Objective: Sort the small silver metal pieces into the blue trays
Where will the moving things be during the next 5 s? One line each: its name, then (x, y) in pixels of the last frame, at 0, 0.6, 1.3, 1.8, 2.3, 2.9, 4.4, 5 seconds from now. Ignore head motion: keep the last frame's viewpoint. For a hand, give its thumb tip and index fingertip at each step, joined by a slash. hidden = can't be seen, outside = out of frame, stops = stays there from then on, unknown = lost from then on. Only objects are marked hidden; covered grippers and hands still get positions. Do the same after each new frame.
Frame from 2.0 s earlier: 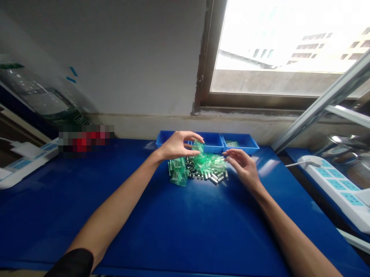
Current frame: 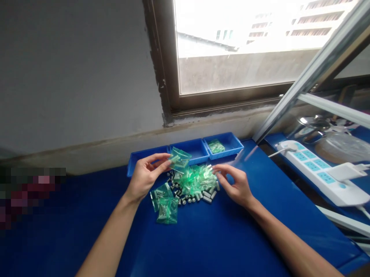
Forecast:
small green plastic bag: (180, 159) (196, 164) (205, 165) (220, 148) (220, 148) (220, 148) hidden hidden
small green plastic bag: (161, 195) (161, 195) (161, 195) (161, 195) (162, 195) (184, 190) (219, 159) (219, 159)
small green plastic bag: (168, 211) (168, 211) (168, 211) (168, 211) (168, 211) (168, 211) (177, 208) (191, 190)
left hand: (173, 164)/(171, 158) (191, 174)/(188, 166) (205, 175)/(199, 164) (174, 198)/(172, 188) (159, 196)/(162, 186) (179, 188)/(182, 179) (171, 212)/(169, 206) (188, 187)/(186, 178)
right hand: (218, 176)/(213, 171) (218, 178)/(212, 172) (221, 171)/(219, 164) (223, 164)/(218, 159) (214, 173)/(211, 169) (204, 189)/(201, 178) (210, 177)/(207, 168) (206, 191)/(201, 188)

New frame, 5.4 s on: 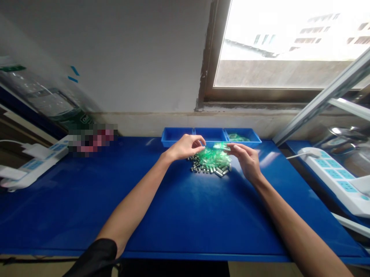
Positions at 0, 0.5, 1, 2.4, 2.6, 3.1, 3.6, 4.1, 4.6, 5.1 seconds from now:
small green plastic bag: (219, 148) (238, 138) stops
left hand: (205, 150)/(206, 148) (205, 152)/(206, 148) (202, 155)/(207, 149) (200, 154)/(204, 146) (200, 155)/(204, 146) (200, 156)/(204, 147) (201, 158)/(204, 149) stops
right hand: (234, 147)/(228, 145) (234, 146)/(233, 137) (229, 149)/(227, 143) (231, 148)/(230, 142) (232, 148)/(230, 141) (231, 149)/(230, 142) (228, 151)/(226, 144) (225, 153)/(222, 148) stops

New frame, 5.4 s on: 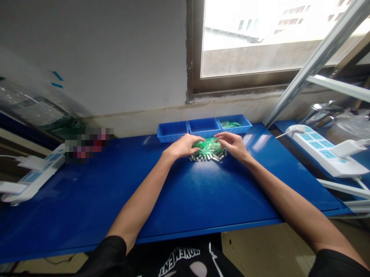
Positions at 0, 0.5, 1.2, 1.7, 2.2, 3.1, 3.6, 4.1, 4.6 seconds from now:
small green plastic bag: hidden (200, 143) (201, 131) (215, 137) (229, 121) (229, 121) (229, 121) hidden hidden
small green plastic bag: hidden hidden hidden hidden (203, 145) (207, 132) (210, 133) (227, 118) (229, 123)
left hand: (198, 149)/(206, 142) (193, 146)/(205, 139) (199, 130)/(201, 123) (207, 135)/(206, 127) (199, 146)/(207, 140) (204, 134)/(205, 124) (207, 136)/(206, 125) (205, 139)/(206, 135) (201, 146)/(206, 136)
right hand: (218, 141)/(215, 138) (218, 141)/(215, 138) (220, 139)/(215, 136) (224, 133)/(220, 135) (229, 129)/(227, 122) (219, 138)/(215, 134) (222, 136)/(217, 136) (233, 130)/(231, 122) (229, 132)/(226, 131)

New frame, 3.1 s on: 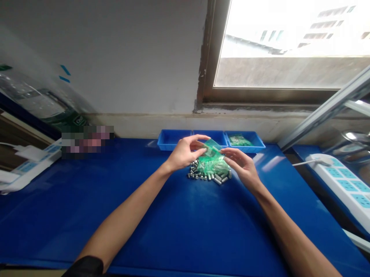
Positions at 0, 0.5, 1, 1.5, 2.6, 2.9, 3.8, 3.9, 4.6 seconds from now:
small green plastic bag: (212, 148) (215, 150) (237, 135) (238, 141) (238, 141) (238, 141) hidden hidden hidden
small green plastic bag: hidden hidden hidden (208, 161) (215, 157) (222, 158) (235, 140) stops
left hand: (208, 151)/(210, 140) (211, 154)/(211, 140) (209, 156)/(211, 151) (203, 161)/(210, 151) (209, 154)/(212, 143) (207, 160)/(211, 154) (206, 167)/(212, 160) (204, 169)/(212, 161) (204, 175)/(210, 162)
right hand: (224, 158)/(221, 152) (229, 156)/(223, 155) (243, 150)/(241, 140) (237, 153)/(234, 149) (228, 160)/(223, 159) (235, 155)/(230, 155) (237, 155)/(235, 143) (236, 155)/(233, 146) (228, 161)/(225, 161)

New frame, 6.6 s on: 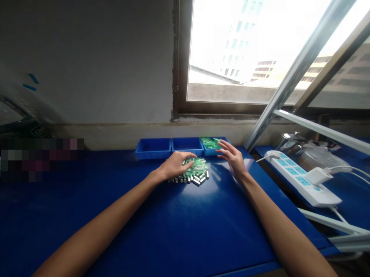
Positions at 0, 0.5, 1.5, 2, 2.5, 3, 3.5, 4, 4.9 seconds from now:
small green plastic bag: (197, 165) (197, 165) (192, 157) (195, 158) (201, 162) (212, 143) (212, 143) (212, 143) hidden
small green plastic bag: hidden hidden hidden hidden hidden (190, 165) (199, 166) (195, 158) (208, 144)
left hand: (195, 162)/(198, 158) (194, 167)/(201, 162) (190, 152)/(192, 150) (192, 152)/(191, 149) (197, 161)/(195, 154) (198, 168)/(199, 162) (198, 170)/(205, 166) (197, 154)/(195, 154) (203, 177)/(209, 175)
right hand: (221, 149)/(220, 142) (219, 151)/(216, 150) (207, 160)/(204, 159) (205, 161)/(201, 159) (208, 157)/(207, 163) (220, 149)/(218, 143) (214, 152)/(211, 152) (206, 160)/(203, 159) (214, 154)/(213, 144)

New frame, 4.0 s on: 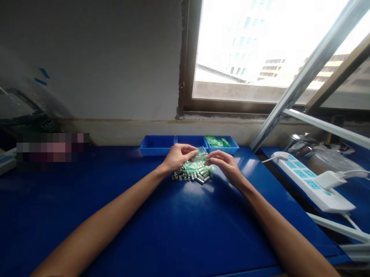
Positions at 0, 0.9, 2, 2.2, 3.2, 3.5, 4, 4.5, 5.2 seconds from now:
small green plastic bag: (200, 156) (214, 143) (214, 143) (214, 143) hidden hidden hidden hidden hidden
small green plastic bag: hidden (208, 168) (208, 162) (208, 157) (216, 142) (216, 142) (216, 142) hidden hidden
small green plastic bag: hidden hidden (192, 171) (192, 171) (191, 166) (193, 165) (200, 156) (221, 140) (217, 142)
left hand: (202, 153)/(199, 152) (208, 176)/(214, 175) (202, 162)/(204, 158) (204, 162)/(207, 152) (193, 173)/(198, 165) (193, 168)/(199, 165) (200, 152)/(200, 148) (198, 154)/(198, 149) (200, 158)/(200, 155)
right hand: (211, 159)/(208, 158) (219, 153)/(218, 143) (210, 157)/(213, 162) (213, 154)/(214, 158) (219, 151)/(218, 143) (219, 150)/(217, 151) (211, 160)/(207, 157) (227, 148)/(225, 143) (225, 151)/(229, 136)

